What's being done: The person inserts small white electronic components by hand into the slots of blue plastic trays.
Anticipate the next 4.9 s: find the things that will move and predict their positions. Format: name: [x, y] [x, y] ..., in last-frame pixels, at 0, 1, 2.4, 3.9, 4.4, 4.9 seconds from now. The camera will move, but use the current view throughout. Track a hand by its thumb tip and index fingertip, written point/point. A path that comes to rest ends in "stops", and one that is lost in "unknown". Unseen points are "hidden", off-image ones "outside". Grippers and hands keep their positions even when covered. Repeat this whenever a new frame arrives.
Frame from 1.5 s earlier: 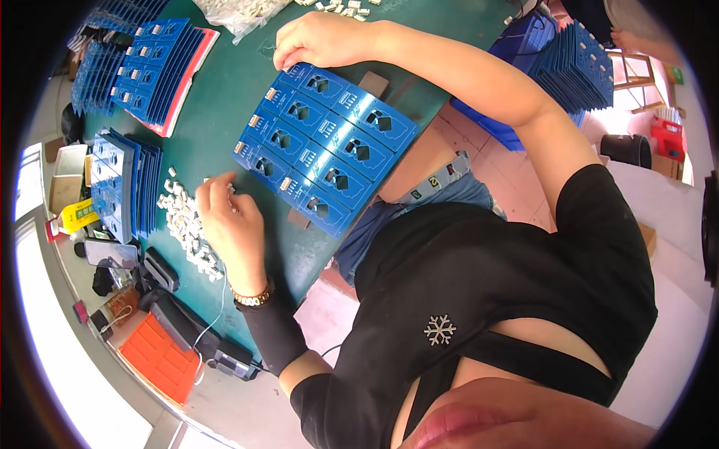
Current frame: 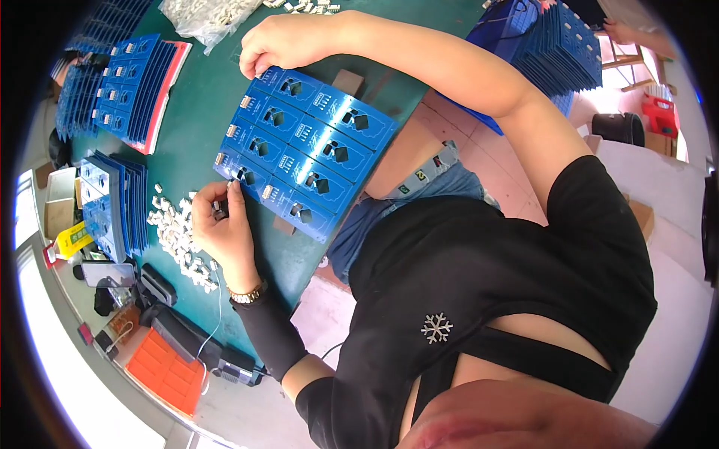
small white connector: [231, 183] [215, 180] [234, 157] [242, 151] [276, 156] [272, 161]
left hand: [234, 183]/[228, 189] [218, 183]/[210, 180] [231, 159]/[224, 160] [242, 158]/[233, 150] [274, 161]/[268, 155] [268, 167]/[263, 162]
right hand: [257, 72]/[255, 76] [259, 67]/[246, 65] [297, 125]/[288, 128] [305, 124]/[299, 131] [284, 126]/[278, 128] [299, 42]/[303, 37]

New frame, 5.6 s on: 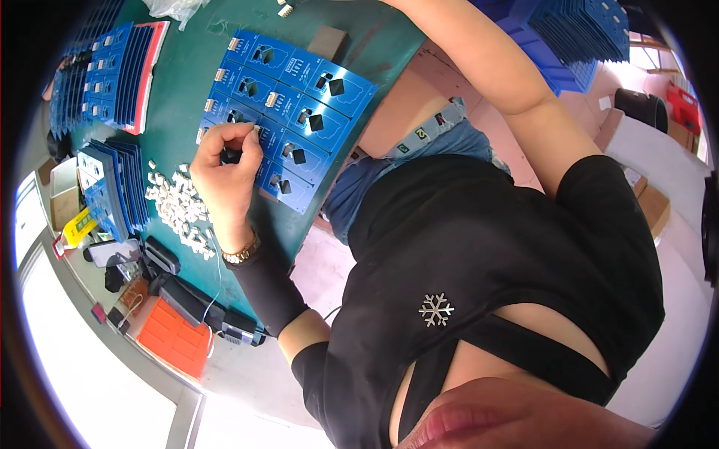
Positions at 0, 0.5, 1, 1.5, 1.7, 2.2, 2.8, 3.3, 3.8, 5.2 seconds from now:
blue circuit board panel: [283, 119] [283, 119] [283, 119] [283, 119] [283, 119] [283, 119] [283, 119] [283, 119] [281, 116] [105, 63]
small white connector: hidden outside [279, 53] [285, 65] [285, 69] [284, 66] [288, 66] [290, 62] [293, 59] hidden
left hand: [253, 134]/[249, 130] [255, 136]/[251, 134] [242, 160]/[255, 135] [239, 162]/[258, 130] [234, 160]/[253, 130] [241, 143]/[250, 127] [244, 141]/[253, 124] [240, 151]/[252, 127] [249, 134]/[256, 118] [241, 163]/[204, 147]
right hand: outside outside [291, 52]/[287, 53] [290, 56]/[287, 57] [289, 59]/[286, 60] [291, 62]/[290, 59] [289, 62]/[286, 60] [298, 62]/[290, 62] [361, 71]/[353, 69] [132, 5]/[132, 10]

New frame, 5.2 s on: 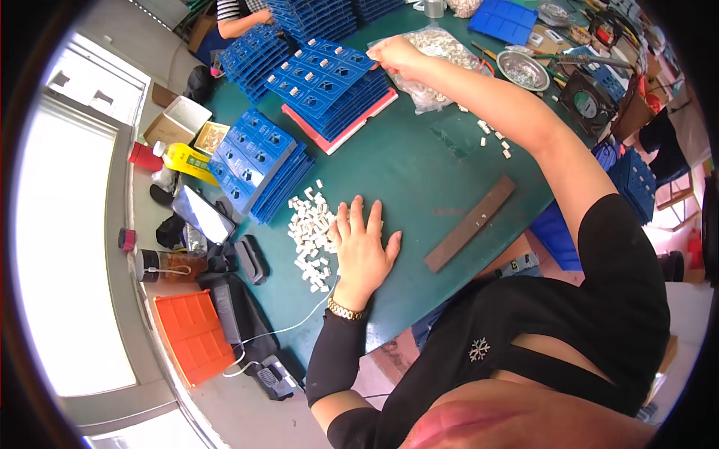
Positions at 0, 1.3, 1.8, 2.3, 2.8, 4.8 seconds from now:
blue circuit board panel: [320, 74] [329, 94] stops
blue circuit board panel: [249, 159] [249, 159] [259, 170] [446, 208] [453, 218] [453, 218]
left hand: [394, 234]/[376, 204] [391, 231]/[376, 203] [379, 231]/[379, 210] [315, 181]/[306, 187] [331, 190]/[328, 178] [379, 202]/[376, 199]
right hand: [366, 54]/[362, 57] [300, 111]/[289, 91] [315, 151]/[284, 149] [500, 217]/[476, 212] [475, 142]/[471, 141] [395, 188]/[389, 189]

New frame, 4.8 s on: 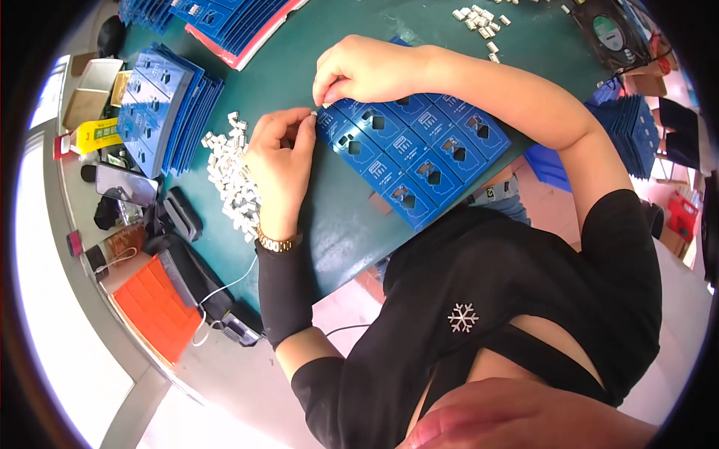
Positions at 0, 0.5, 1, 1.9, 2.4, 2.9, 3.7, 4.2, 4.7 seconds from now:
small white connector: [313, 113] [318, 109] [317, 111] [319, 111] [319, 113] [318, 113] [335, 128] stops
small white connector: [326, 104] [332, 93] [335, 88] [337, 91] [336, 92] [345, 96] [359, 104] stops
left hand: [309, 118]/[305, 114] [314, 115]/[311, 107] [311, 115]/[308, 109] [303, 135]/[318, 112] [305, 135]/[318, 112] [304, 134]/[319, 108] [236, 117]/[233, 111] [244, 142]/[238, 135] [253, 139]/[247, 122]
right hand: [329, 98]/[321, 100] [331, 88]/[325, 90] [333, 86]/[324, 86] [336, 88]/[328, 89] [335, 84]/[327, 85] [342, 92]/[334, 89] outside [404, 13]/[395, 6] [376, 29]/[392, 21]

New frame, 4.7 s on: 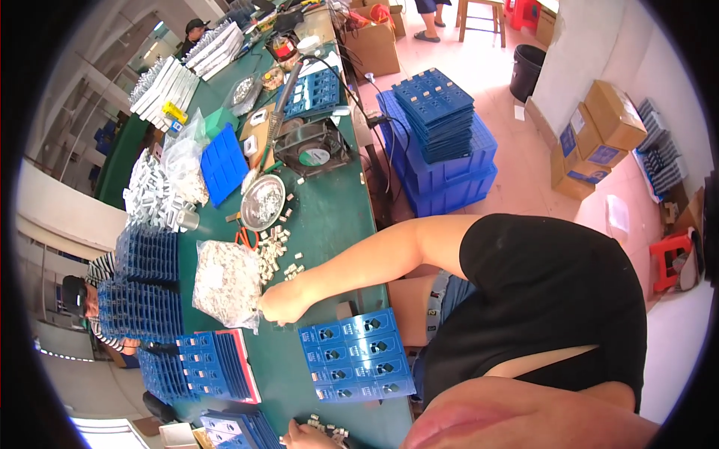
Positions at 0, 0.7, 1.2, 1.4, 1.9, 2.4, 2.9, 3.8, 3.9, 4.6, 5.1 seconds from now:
small white connector: hidden [295, 375] [310, 354] [309, 356] [310, 356] [309, 356] [310, 356] [310, 357] [310, 356] [310, 357] [288, 360]
left hand: [302, 425]/[292, 420] [295, 380]/[290, 377] [312, 359]/[307, 356] [310, 358]/[305, 355] [312, 360]/[307, 357] [311, 361]/[307, 357] [311, 362]/[306, 358] [312, 362]/[308, 360] [311, 361]/[307, 359] [313, 372]/[307, 357] [431, 386]/[388, 367]
right hand: [284, 328]/[283, 315] [302, 344]/[300, 345] [302, 336]/[301, 335] [304, 337]/[301, 339] [305, 336]/[303, 338] [307, 337]/[304, 339] [306, 334]/[304, 337] [276, 288]/[277, 290] [275, 288]/[277, 289] [275, 298]/[275, 296] [282, 327]/[276, 331]

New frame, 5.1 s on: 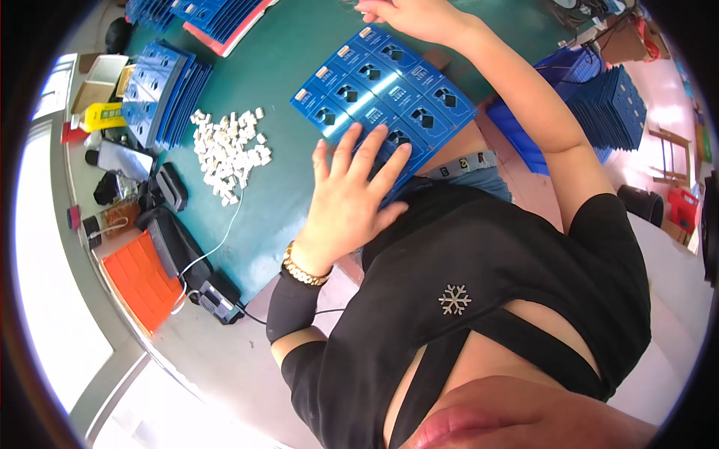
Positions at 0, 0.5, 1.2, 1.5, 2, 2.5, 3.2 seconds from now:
blue circuit board panel: [382, 107] [365, 83] stops
small white connector: hidden [344, 37] [342, 50] [342, 55] [349, 81] stops
small white connector: hidden hidden hidden [304, 83] [329, 91] [322, 95] [324, 105]
left hand: [397, 210]/[405, 146] [311, 114]/[303, 95] [257, 106]/[252, 92] [303, 88]/[298, 80] [325, 94]/[320, 89] [319, 98]/[316, 94] [320, 109]/[317, 105]
right hand: [368, 4]/[356, 0] [332, 35]/[335, 30] [346, 64]/[341, 58] [346, 56]/[341, 51] [351, 77]/[346, 76] [353, 79]/[347, 77] [407, 25]/[405, 21]

